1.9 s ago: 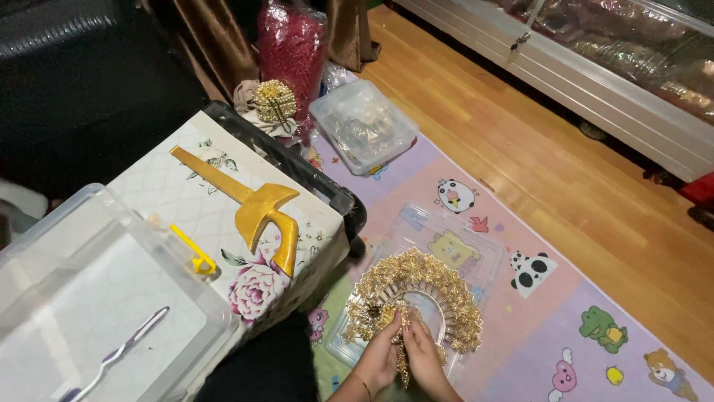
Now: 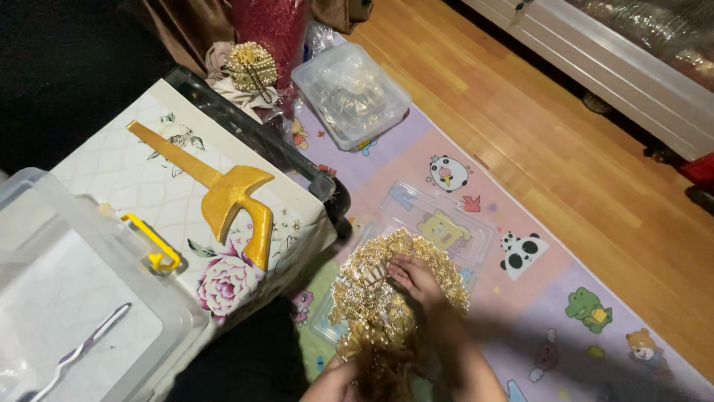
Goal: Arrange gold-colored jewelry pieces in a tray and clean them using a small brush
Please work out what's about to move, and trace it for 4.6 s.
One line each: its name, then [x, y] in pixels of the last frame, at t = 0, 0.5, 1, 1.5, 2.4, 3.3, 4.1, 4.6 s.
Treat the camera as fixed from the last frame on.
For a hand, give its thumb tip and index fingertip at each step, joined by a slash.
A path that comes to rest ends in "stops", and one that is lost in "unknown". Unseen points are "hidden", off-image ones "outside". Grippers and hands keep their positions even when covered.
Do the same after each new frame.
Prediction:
gold flower necklace: [379, 329] [366, 344] [352, 364] outside outside outside outside outside
left hand: [364, 363]/[376, 328] [346, 338]/[381, 344] [324, 362]/[364, 370] [253, 357]/[307, 377] outside unknown
right hand: [402, 261]/[396, 257] [405, 299]/[397, 282] [378, 312]/[368, 274] [352, 382]/[315, 343] [348, 280]/[292, 316] [251, 298]/[204, 288] outside [19, 238]/outside

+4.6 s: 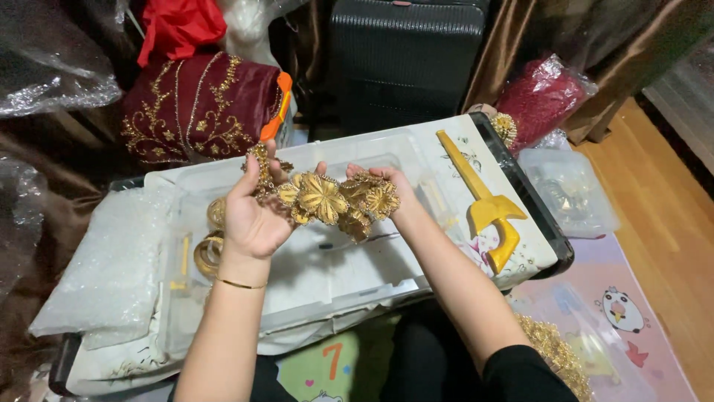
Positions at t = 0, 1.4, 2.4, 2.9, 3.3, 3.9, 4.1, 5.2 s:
gold flower necklace: [321, 198] [332, 211] [327, 215] [332, 218] [333, 222] [334, 224] [336, 225] [349, 228]
white and purple toothbrush: [359, 240] [359, 240] [352, 243] [364, 262] [375, 217] [415, 209] [411, 213] [411, 213]
left hand: [251, 158]/[269, 140] [279, 171]/[294, 168] [287, 181]/[303, 181] [286, 181]/[303, 185] [292, 184]/[310, 191] [284, 185]/[310, 196] [291, 187]/[312, 197] [295, 188]/[289, 209]
right hand: [373, 171]/[356, 165] [375, 179]/[371, 175] [370, 222]/[368, 215] [381, 249]/[373, 244] [399, 226]/[396, 218] [416, 200]/[417, 201] [367, 209]/[373, 185] [397, 218]/[408, 194]

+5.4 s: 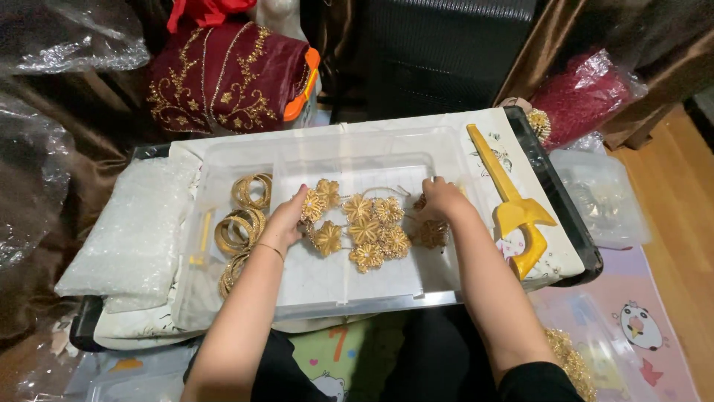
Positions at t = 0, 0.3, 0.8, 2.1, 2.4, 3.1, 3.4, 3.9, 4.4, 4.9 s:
left hand: [306, 181]/[297, 202] [298, 185]/[292, 208] [301, 193]/[303, 209] [322, 212]/[312, 214] [318, 210]/[315, 205] [319, 216]/[322, 201] [319, 221]/[318, 207] [348, 218]/[357, 197] [343, 211]/[345, 204] [343, 201]/[348, 202]
right hand: [416, 222]/[429, 195] [411, 218]/[418, 194] [415, 215]/[416, 193] [421, 215]/[412, 197] [421, 217]/[411, 199] [418, 220]/[409, 198] [420, 219]/[409, 196] [421, 218]/[409, 193] stops

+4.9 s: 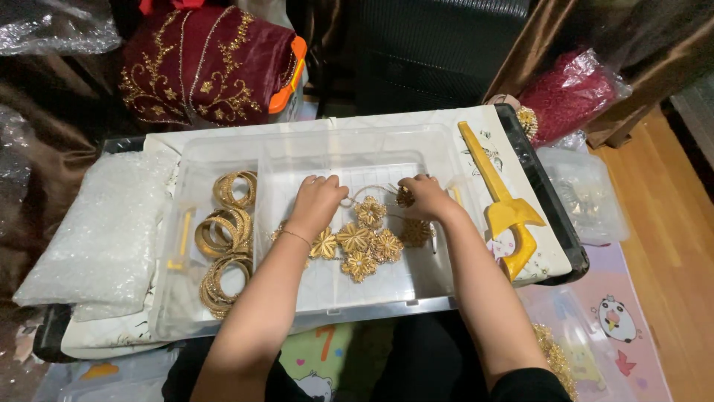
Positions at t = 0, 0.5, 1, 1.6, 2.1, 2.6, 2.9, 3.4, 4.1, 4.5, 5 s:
gold flower necklace: [354, 238] [353, 235] [351, 239] [355, 236] [347, 237] [346, 238] [343, 241] [350, 238] [351, 235] [351, 231] [343, 224]
left hand: [336, 197]/[341, 197] [344, 198]/[344, 200] [333, 204]/[333, 189] [377, 193]/[375, 184] [360, 141]/[361, 143] [304, 102]/[312, 97] [301, 99]/[310, 93] [302, 103]/[311, 96] [301, 106]/[306, 95] [303, 111]/[306, 94] [293, 97]/[303, 78]
right hand: [409, 212]/[401, 184] [404, 215]/[400, 188] [402, 213]/[404, 186] [407, 224]/[408, 192] [402, 234]/[396, 200] [399, 236]/[390, 205] [394, 207]/[389, 200] [400, 209]/[398, 200] [433, 126]/[433, 124] [427, 83]/[424, 76] [390, 78]/[382, 68]

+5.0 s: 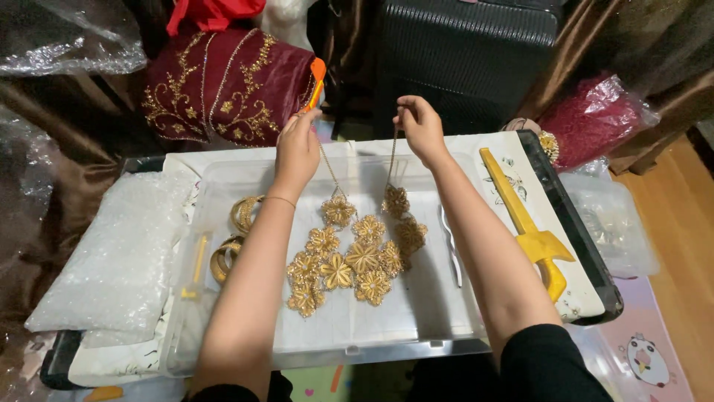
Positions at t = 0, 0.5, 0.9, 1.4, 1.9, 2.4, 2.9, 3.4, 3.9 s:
gold flower necklace: [355, 256] [354, 248] [353, 252] [353, 242] [367, 251] stops
left hand: [311, 130]/[321, 112] [322, 142]/[325, 139] [319, 148]/[320, 145] [324, 283]/[315, 246] [338, 300]/[331, 255] [331, 285]/[318, 237] [364, 268]/[354, 258] [363, 256]/[359, 270] [361, 279]/[351, 266]
right hand: [405, 112]/[398, 103] [397, 145]/[395, 143] [393, 156]/[392, 147] [356, 267]/[356, 233] [404, 267]/[389, 237] [373, 278]/[360, 247] [381, 271]/[372, 255] [381, 290]/[377, 277] [396, 295]/[385, 271]

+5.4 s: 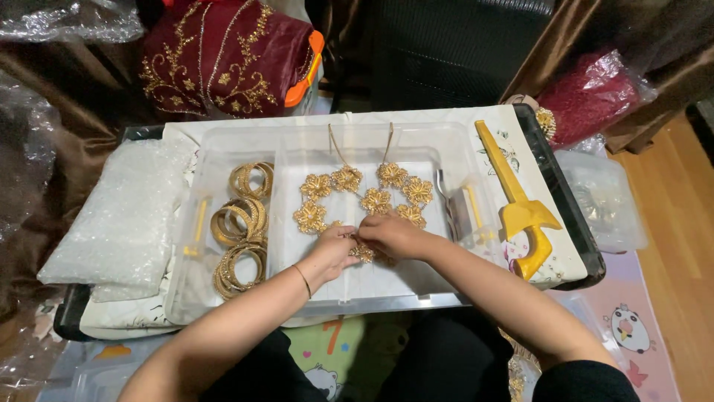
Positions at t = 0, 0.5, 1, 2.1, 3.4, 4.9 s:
left hand: [355, 243]/[351, 229] [348, 240]/[344, 226] [346, 237]/[342, 226] [341, 232]/[335, 222] [346, 220]/[342, 209] [340, 250]/[343, 251]
right hand: [372, 245]/[362, 242] [370, 257]/[361, 248] [362, 255]/[367, 250] [384, 252]/[373, 253] [378, 218]/[373, 213] [367, 230]/[368, 226]

